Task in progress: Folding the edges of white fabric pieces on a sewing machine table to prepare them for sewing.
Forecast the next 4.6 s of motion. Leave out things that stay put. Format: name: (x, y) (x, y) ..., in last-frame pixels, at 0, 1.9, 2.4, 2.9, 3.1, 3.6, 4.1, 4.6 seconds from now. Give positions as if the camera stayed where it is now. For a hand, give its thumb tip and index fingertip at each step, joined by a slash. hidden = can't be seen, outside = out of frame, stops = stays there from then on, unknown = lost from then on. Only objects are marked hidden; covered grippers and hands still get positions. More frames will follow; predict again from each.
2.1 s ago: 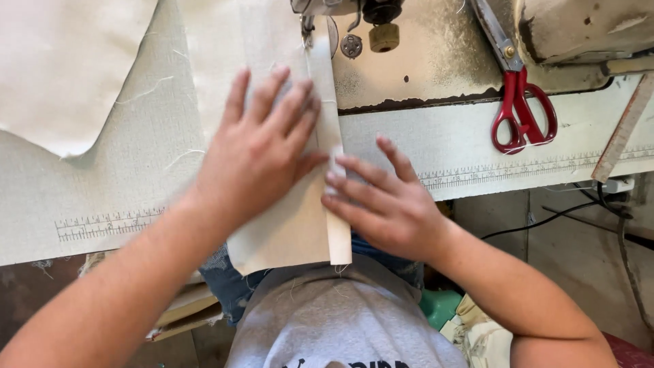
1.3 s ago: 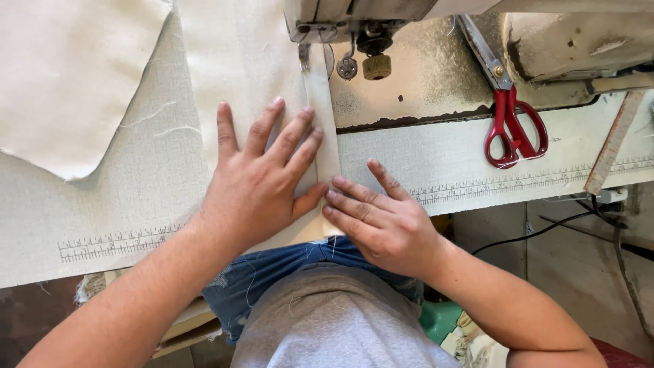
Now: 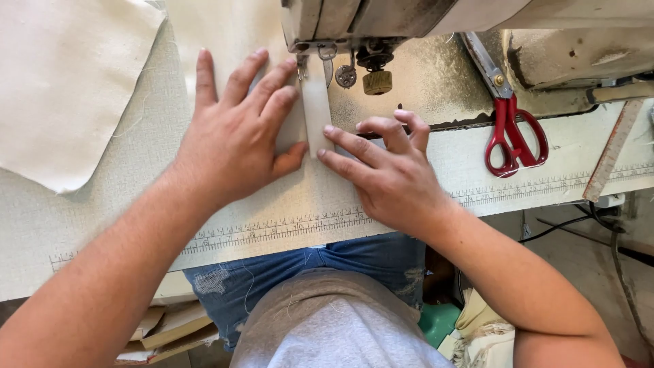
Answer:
white fabric piece: (250, 51) (214, 40) stops
white fabric piece: (66, 87) outside outside (46, 358) (296, 254) (292, 224) (289, 226) (265, 236)
right hand: (351, 165)/(321, 153) (122, 53)/(131, 45) outside (351, 276)/(344, 258) (415, 161)/(416, 146) (425, 145)/(421, 157) (420, 180)/(430, 177) (422, 224)/(414, 217)

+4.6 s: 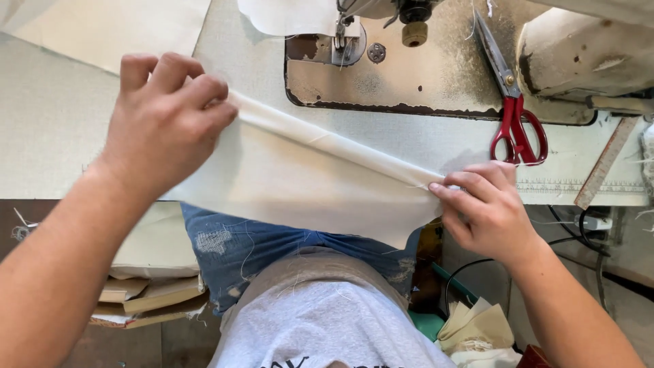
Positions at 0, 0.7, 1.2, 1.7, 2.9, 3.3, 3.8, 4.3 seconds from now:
white fabric piece: (305, 176) (311, 158) (303, 128) (302, 126) (308, 157) (311, 148) (318, 100) (313, 96)
left hand: (220, 96)/(227, 109) (348, 159)/(349, 110) (342, 122)/(342, 69) (342, 118)/(338, 63) (333, 220)/(325, 158) (346, 170)/(342, 133) (349, 147)/(345, 102) (347, 165)/(345, 121)
right hand: (440, 200)/(434, 191) (347, 223)/(346, 204) (338, 129)/(346, 60) (407, 111)/(414, 66) (353, 232)/(340, 225) (364, 236)/(344, 226) (364, 197)/(346, 189) (354, 213)/(346, 210)

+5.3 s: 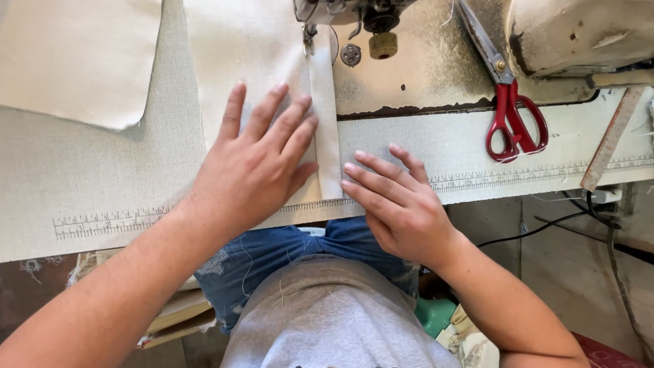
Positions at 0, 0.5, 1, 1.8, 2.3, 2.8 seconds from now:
white fabric piece: (266, 82) (259, 68) (255, 32) (238, 8) outside outside
white fabric piece: (77, 59) (77, 59) (77, 59) (77, 59) (77, 59) (46, 59)
left hand: (320, 163)/(315, 112) (318, 174)/(306, 117) (314, 122)/(299, 55) (307, 46)/outside (162, 115)/(102, 41) unknown
right hand: (362, 199)/(339, 184) (353, 191)/(326, 183) (351, 136)/(320, 126) (572, 61)/(561, 48) (448, 142)/(440, 130) (65, 5)/outside

